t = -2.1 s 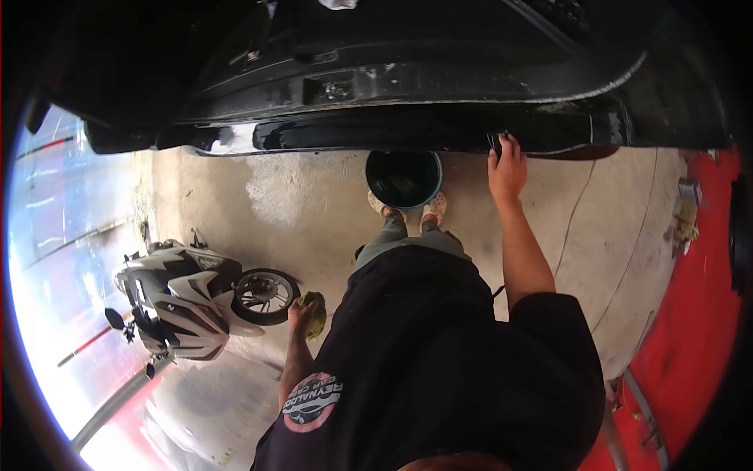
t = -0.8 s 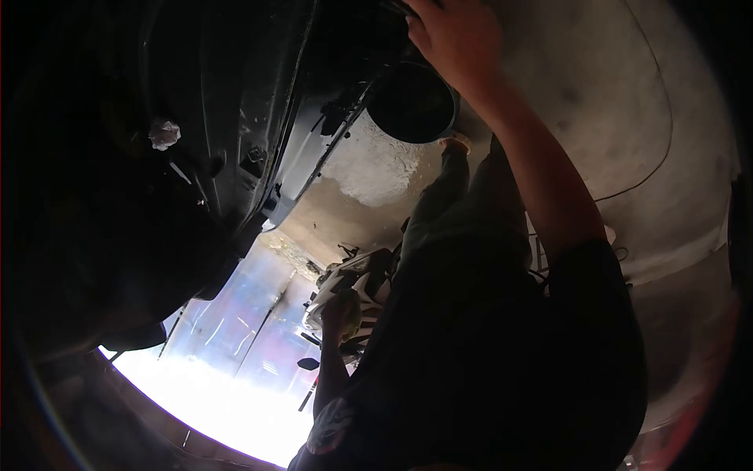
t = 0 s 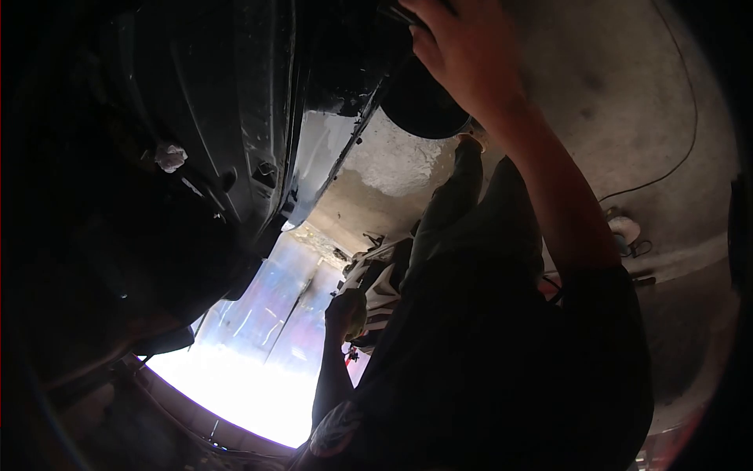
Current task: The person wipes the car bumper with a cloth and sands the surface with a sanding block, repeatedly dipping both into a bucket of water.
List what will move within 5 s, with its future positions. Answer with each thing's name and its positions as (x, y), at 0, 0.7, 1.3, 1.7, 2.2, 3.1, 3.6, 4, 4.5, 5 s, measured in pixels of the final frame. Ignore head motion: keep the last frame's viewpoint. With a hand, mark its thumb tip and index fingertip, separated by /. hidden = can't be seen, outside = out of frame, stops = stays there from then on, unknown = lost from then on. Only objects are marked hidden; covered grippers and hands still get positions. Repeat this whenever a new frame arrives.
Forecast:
green cloth: (353, 313) (349, 310) (351, 304) (358, 303) (366, 301) (392, 283) (402, 301) (424, 333) (433, 320) (374, 184)
black sanding block: (404, 14) (408, 38) outside outside outside outside (393, 41) (391, 50) (427, 85) (666, 66)
dark gray sandpaper sheet: hidden (408, 38) hidden hidden hidden outside (393, 41) (391, 50) (427, 85) (666, 66)
left hand: (353, 302)/(349, 296) (350, 296)/(347, 290) (353, 293)/(350, 286) (358, 294)/(353, 287) (371, 288)/(365, 285) (396, 276)/(386, 265) (400, 292)/(386, 282) (428, 324)/(411, 313) (438, 304)/(417, 293) (367, 170)/(338, 162)
right hand: (423, 30)/outside (421, 58)/(405, 27) (411, 20)/outside (397, 13)/outside outside (404, 16)/outside (422, 54)/(394, 27) (422, 58)/(388, 39) (463, 99)/(429, 73) (664, 79)/(665, 53)

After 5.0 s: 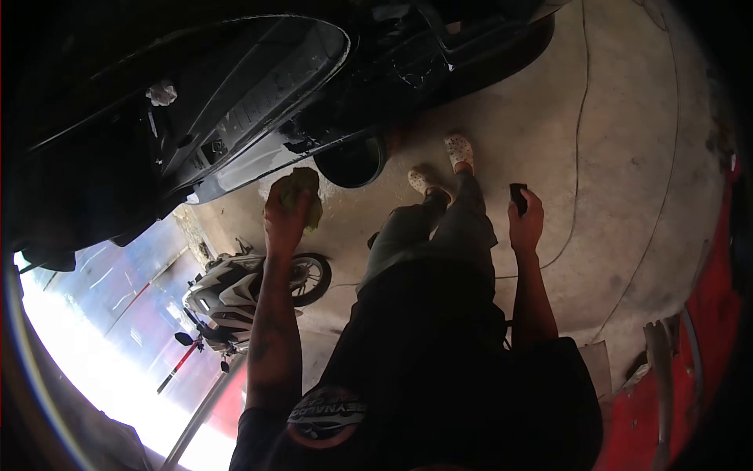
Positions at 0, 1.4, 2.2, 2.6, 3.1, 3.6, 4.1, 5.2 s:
green cloth: (304, 198) (507, 213) (466, 232) (404, 255) (308, 321) (268, 311) (225, 273) (201, 227)
black sanding block: (518, 197) (520, 196) (481, 214) (419, 234) (311, 305) (264, 289) (236, 202) (204, 217)
dark gray sandpaper sheet: (518, 197) (516, 196) (476, 214) (413, 236) (307, 307) (261, 290) (231, 205) (199, 219)
left hand: (305, 189)/(289, 176) (512, 201)/(496, 181) (464, 219)/(460, 202) (400, 243)/(398, 224) (299, 314)/(293, 301) (258, 308)/(254, 299) (218, 270)/(224, 263) (191, 220)/(202, 213)
right hand: (511, 203)/(522, 189) (520, 188)/(515, 184) (476, 209)/(475, 198) (413, 232)/(417, 223) (299, 313)/(301, 300) (257, 294)/(255, 285) (235, 211)/(224, 197) (199, 216)/(198, 205)

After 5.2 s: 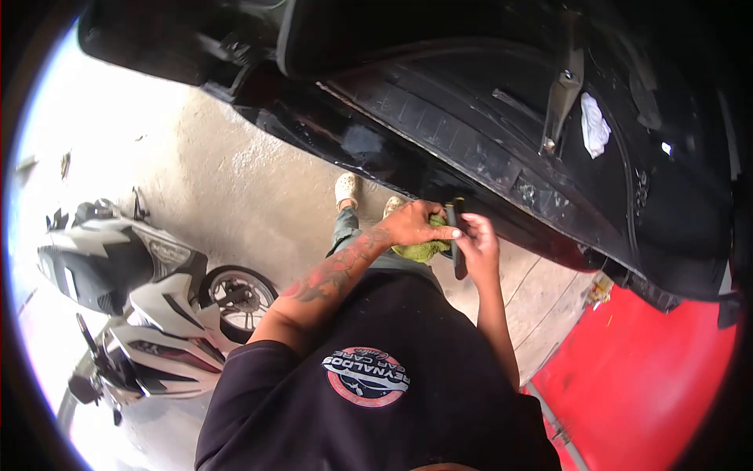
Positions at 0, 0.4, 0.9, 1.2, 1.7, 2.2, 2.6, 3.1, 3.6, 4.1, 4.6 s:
green cloth: (424, 241) (406, 235) (387, 233) (406, 249) (457, 306) (441, 233) (449, 227) (463, 245) (453, 240) (454, 248) (456, 255)
black sanding block: (458, 238) (457, 211) (478, 141) (487, 148) stops
dark gray sandpaper sheet: (454, 235) (438, 211) (417, 209) (432, 222) (484, 296) (455, 218) (463, 211) (479, 232) (469, 236) (471, 241) (473, 247)
small pale green sanding pad: (457, 216) (457, 216) (457, 216) (457, 216) (457, 216) (461, 202) (469, 207) (471, 226) hidden hidden hidden
left hand: (452, 230)/(436, 221) (431, 211)/(420, 210) (405, 203)/(400, 210) (425, 220)/(416, 228) (477, 295)/(466, 290) (452, 222)/(445, 218) (460, 217)/(453, 211) (475, 237)/(476, 229) (468, 235)/(471, 223) (434, 231)/(438, 220) (471, 250)/(470, 235)
right hand: (457, 232)/(465, 216) (457, 218)/(464, 203) (484, 155)/(481, 137) (464, 219)/(476, 207) (492, 302)/(486, 297) (454, 213)/(455, 205) (467, 221)/(476, 214) (472, 240)/(479, 230) (471, 238)/(472, 230) (454, 215)/(457, 211) (477, 246)/(472, 247)

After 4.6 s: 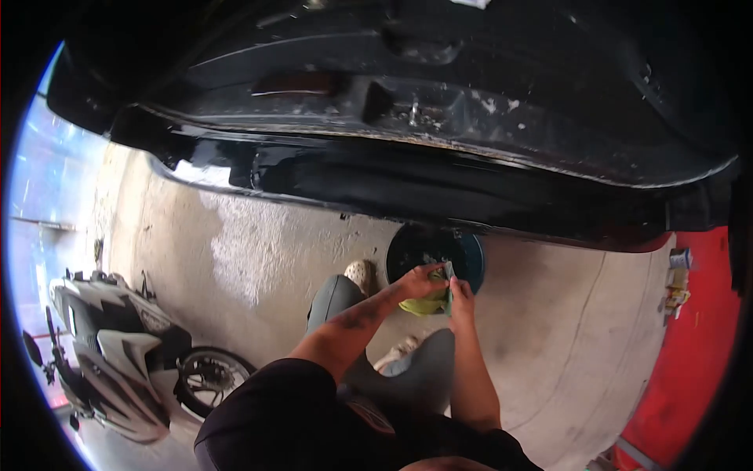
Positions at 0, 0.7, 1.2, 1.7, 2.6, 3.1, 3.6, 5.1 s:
green cloth: (424, 301) (387, 366) (213, 225) (214, 143) (161, 117) (136, 170) (114, 216) (123, 211)
dark gray sandpaper sheet: (448, 283) (442, 338) (286, 255) (292, 211) (207, 176) (211, 154) (199, 154) (203, 156)
left hand: (443, 287)/(441, 267) (416, 359)/(442, 298) (211, 205)/(222, 190) (227, 166)/(227, 124) (157, 130)/(166, 102) (134, 173)/(142, 169) (118, 218)/(125, 208) (125, 214)/(129, 202)
right hand: (453, 278)/(449, 284) (426, 350)/(439, 317) (271, 272)/(303, 253) (276, 226)/(296, 198) (201, 187)/(211, 169) (199, 162)/(208, 152) (187, 168)/(195, 152) (192, 168)/(202, 150)

